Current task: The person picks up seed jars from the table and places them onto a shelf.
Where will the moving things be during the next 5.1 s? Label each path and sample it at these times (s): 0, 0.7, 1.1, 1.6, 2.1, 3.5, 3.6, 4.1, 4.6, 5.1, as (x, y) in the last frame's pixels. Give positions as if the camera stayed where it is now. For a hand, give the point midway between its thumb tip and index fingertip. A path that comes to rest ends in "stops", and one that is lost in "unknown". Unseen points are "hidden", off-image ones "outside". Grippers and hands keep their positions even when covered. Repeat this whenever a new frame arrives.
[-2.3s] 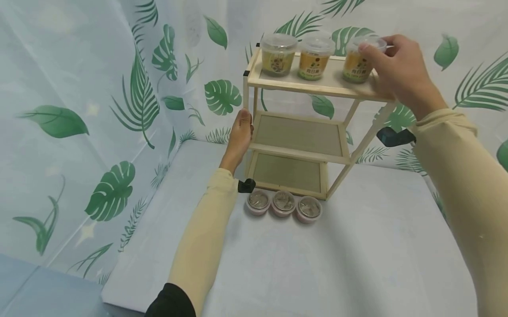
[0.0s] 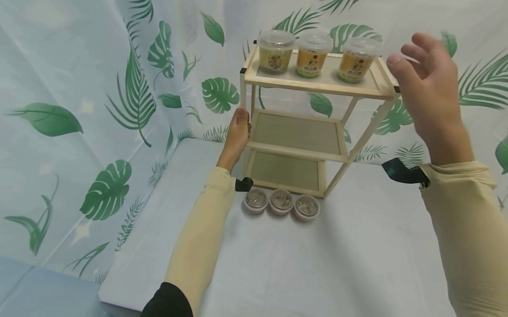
red-label seed jar: (306, 208) (306, 208) (306, 208) (306, 208) (306, 208) (307, 207) (307, 208) (308, 207) (309, 205) (316, 201)
right hand: (411, 50) (410, 81) (386, 120) (349, 158) (332, 178) (316, 204) (316, 205) (315, 205) (318, 202) (325, 197)

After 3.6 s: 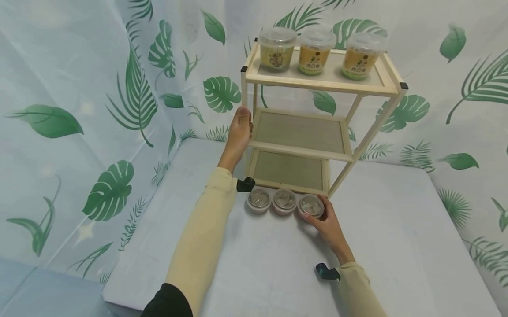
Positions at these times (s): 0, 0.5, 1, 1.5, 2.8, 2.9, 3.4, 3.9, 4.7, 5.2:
red-label seed jar: (310, 208) (311, 207) (313, 205) (319, 201) (300, 185) (298, 183) (292, 162) (287, 144) (277, 126) (274, 122)
right hand: (319, 204) (319, 204) (322, 202) (329, 197) (309, 182) (307, 180) (302, 159) (297, 139) (286, 117) (282, 114)

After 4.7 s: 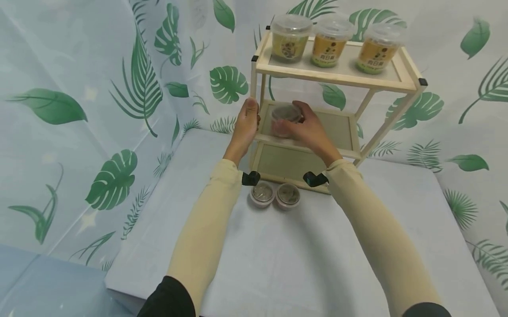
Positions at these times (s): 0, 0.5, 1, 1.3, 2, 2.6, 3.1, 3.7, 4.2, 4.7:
red-label seed jar: (286, 120) (282, 116) (278, 114) stops
right hand: (294, 111) (291, 108) (286, 107) (287, 107) (289, 109) (304, 116) (308, 132) (307, 160) (305, 180) (302, 190)

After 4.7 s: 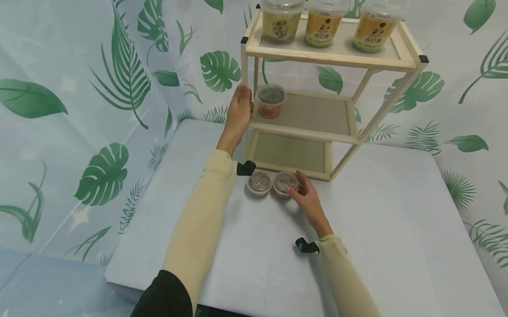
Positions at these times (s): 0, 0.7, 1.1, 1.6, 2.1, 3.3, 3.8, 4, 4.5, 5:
red-label seed jar: (285, 184) (285, 184) (285, 183) (285, 184) (287, 185) (299, 158) (302, 137) (304, 121) (309, 92) (310, 98)
right hand: (300, 179) (297, 183) (296, 183) (297, 183) (299, 183) (312, 156) (316, 133) (318, 115) (321, 86) (322, 89)

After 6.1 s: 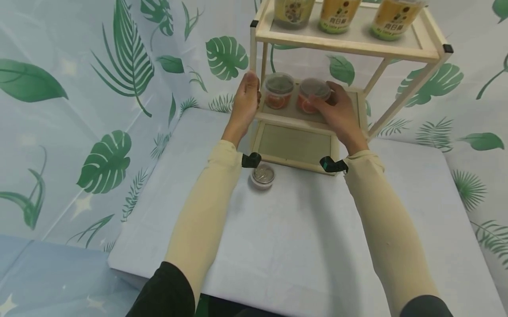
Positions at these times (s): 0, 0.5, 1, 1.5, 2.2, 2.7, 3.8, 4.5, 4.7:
right hand: (326, 90) (326, 89) (335, 88) (340, 98) (320, 131) (297, 153) (277, 174) (274, 173) (273, 173)

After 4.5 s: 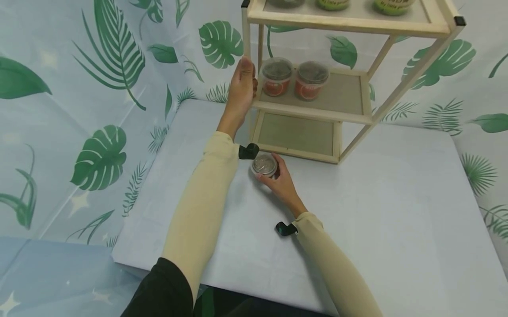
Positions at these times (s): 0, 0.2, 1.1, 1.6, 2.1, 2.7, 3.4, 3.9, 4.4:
red-label seed jar: (264, 166) (264, 166) (274, 165) (285, 155) (296, 142) (322, 105) (330, 77) (357, 74) (353, 77)
right hand: (274, 164) (273, 164) (283, 162) (296, 152) (307, 137) (331, 100) (340, 70) (369, 67) (365, 69)

